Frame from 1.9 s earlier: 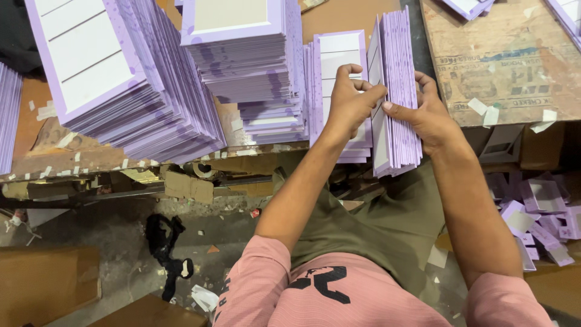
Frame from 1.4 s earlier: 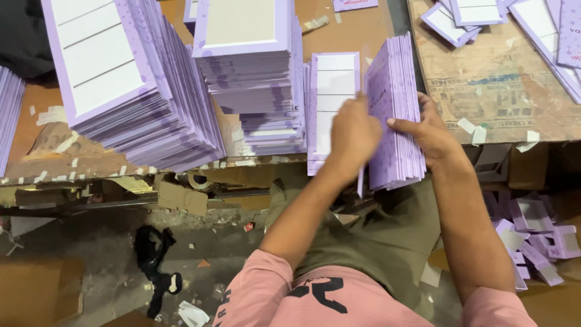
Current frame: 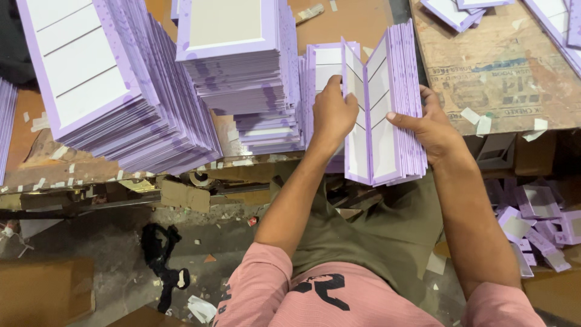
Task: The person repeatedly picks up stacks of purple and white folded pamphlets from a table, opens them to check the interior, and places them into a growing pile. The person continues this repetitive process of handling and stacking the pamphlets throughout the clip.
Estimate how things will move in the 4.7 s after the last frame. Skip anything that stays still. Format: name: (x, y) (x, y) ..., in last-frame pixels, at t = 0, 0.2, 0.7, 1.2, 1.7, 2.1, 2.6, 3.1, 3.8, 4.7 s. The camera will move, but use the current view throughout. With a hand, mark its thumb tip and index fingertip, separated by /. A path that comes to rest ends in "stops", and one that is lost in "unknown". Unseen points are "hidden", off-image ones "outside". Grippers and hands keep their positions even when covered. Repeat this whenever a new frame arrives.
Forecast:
purple and white pamphlet with grey band: (357, 113) (354, 112) (335, 97) (335, 97) (335, 97) (335, 97) hidden hidden hidden hidden
purple and white pamphlet: (382, 109) (383, 108) (381, 106) (382, 107) (380, 104) (364, 95) (338, 96) stops
left hand: (352, 95)/(345, 80) (342, 106)/(331, 82) (387, 89)/(361, 66) (383, 92)/(360, 72) (389, 88)/(364, 69) (369, 84)/(361, 62) (397, 78)/(370, 57) (388, 74)/(360, 60) (377, 86)/(369, 76) (376, 86)/(369, 73)

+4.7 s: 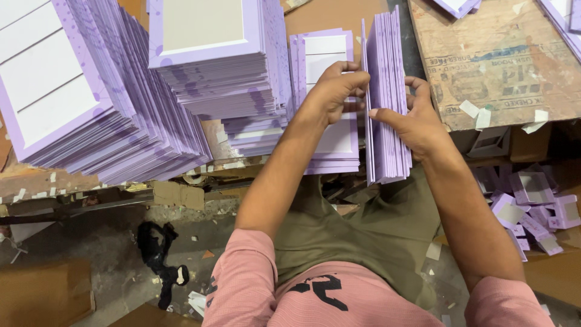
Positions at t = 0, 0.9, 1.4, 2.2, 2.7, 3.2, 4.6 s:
purple and white pamphlet: (368, 102) (333, 99) (333, 96) hidden hidden hidden hidden
purple and white pamphlet: hidden (375, 106) (361, 91) (339, 90) (339, 90) hidden hidden
purple and white pamphlet: hidden hidden (384, 103) (381, 98) (358, 102) (352, 68) (336, 56)
left hand: (368, 83)/(361, 68) (344, 69)/(324, 30) (362, 72)/(345, 41) (389, 69)/(379, 56) (356, 77)/(343, 62) (333, 61)/(323, 43) (338, 117)/(336, 121)
right hand: (375, 113)/(404, 81) (389, 111)/(413, 83) (384, 114)/(413, 81) (392, 95)/(405, 79) stops

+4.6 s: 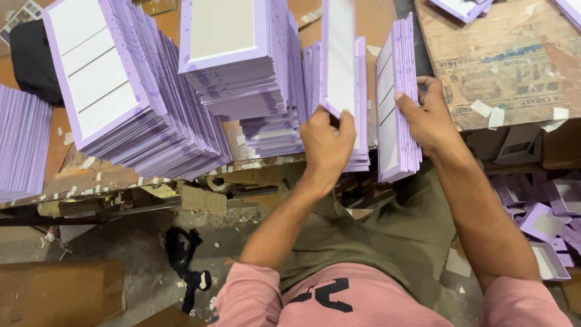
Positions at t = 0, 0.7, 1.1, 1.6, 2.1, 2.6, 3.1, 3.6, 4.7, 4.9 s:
purple and white pamphlet: (339, 53) (332, 89) (332, 89) (332, 89) (332, 89) hidden hidden hidden hidden hidden
purple and white pamphlet: (387, 104) (391, 103) (386, 101) (378, 101) (349, 71) (345, 90) (345, 90) (345, 90) hidden hidden
purple and white pamphlet: hidden hidden hidden hidden (387, 97) (384, 101) (383, 100) (370, 104) (337, 94) (337, 94)
purple and white pamphlet: hidden hidden hidden hidden hidden hidden hidden (389, 103) (386, 102) (368, 105)
left hand: (344, 111)/(343, 115) (386, 140)/(377, 149) (399, 132)/(377, 119) (382, 129)/(367, 114) (375, 122)/(355, 95) (395, 118)/(378, 86) (391, 115)/(387, 98) (373, 111)/(366, 92) (394, 114)/(384, 98) (363, 111)/(366, 100)

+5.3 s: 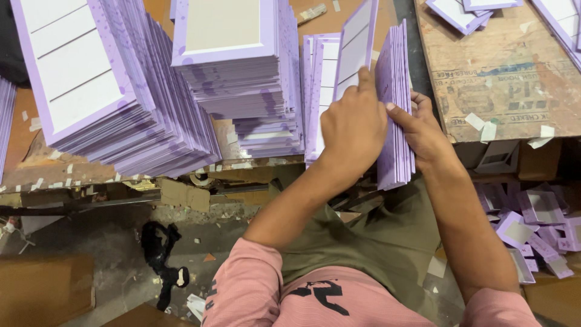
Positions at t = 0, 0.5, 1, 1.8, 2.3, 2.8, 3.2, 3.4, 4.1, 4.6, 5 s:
purple and white pamphlet: (354, 64) (337, 99) (337, 99) hidden hidden hidden hidden hidden hidden hidden hidden
purple and white pamphlet: (386, 107) (382, 108) (364, 113) (338, 96) (332, 97) (332, 97) (332, 97) (332, 97) (332, 97) hidden hidden
purple and white pamphlet: hidden hidden (385, 109) (386, 109) (386, 108) (384, 109) (372, 108) (371, 112) (371, 89) (339, 84) (342, 93)
left hand: (376, 105)/(357, 69) (386, 99)/(374, 82) (365, 104)/(356, 86) (380, 128)/(374, 113) (393, 118)/(390, 115) (394, 130)/(383, 107) (381, 116)/(368, 115) (378, 105)/(366, 105) (351, 95)/(356, 80) (322, 102)/(318, 78) (322, 96)/(318, 70)

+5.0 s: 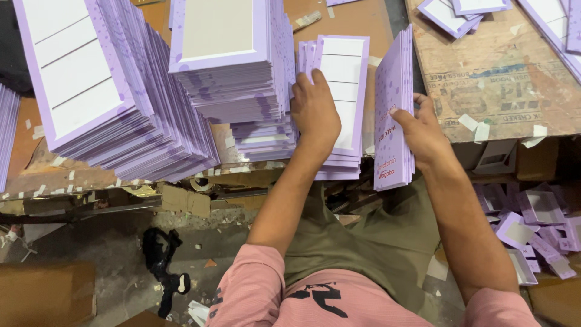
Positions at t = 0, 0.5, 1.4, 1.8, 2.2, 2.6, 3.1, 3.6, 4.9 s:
purple and white pamphlet with grey band: (389, 111) (387, 110) (388, 110) (388, 109) (386, 109) (385, 106) (385, 107) (364, 116) (365, 91)
left hand: (321, 97)/(316, 72) (389, 124)/(380, 96) (396, 112)/(383, 91) (395, 110)/(381, 93) (393, 105)/(376, 92) (391, 104)/(379, 95) (391, 104)/(377, 97) (363, 112)/(348, 93) (367, 102)/(351, 72)

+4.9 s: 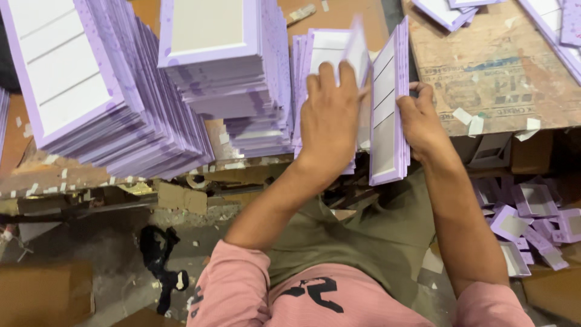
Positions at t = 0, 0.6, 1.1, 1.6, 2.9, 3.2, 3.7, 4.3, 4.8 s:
bunch of purple and white pamphlets: (391, 102) (399, 99) (396, 104) (410, 102) (385, 96) (384, 95) (381, 97) stops
purple and white pamphlet with grey band: (357, 82) (359, 80) (356, 71) hidden (326, 83) (326, 83) (326, 83) hidden hidden
purple and white pamphlet with grey panel: (384, 107) (391, 104) (387, 107) (402, 107) (370, 100) (369, 99) (354, 102) (323, 89) (326, 90)
left hand: (360, 93)/(343, 63) (382, 46)/(392, 34) (379, 29)/(383, 27) (385, 15)/outside (375, 116)/(356, 88) (375, 117)/(356, 88) (359, 111)/(354, 104) (368, 87)/(341, 72) (381, 86)/(365, 69)
right hand: (401, 96)/(407, 84) (406, 94)/(415, 82) (409, 97)/(417, 87) (417, 106)/(434, 80) (382, 102)/(388, 71) (379, 100)/(383, 72) (387, 100)/(379, 79) (384, 96)/(378, 76) (389, 100)/(381, 79)

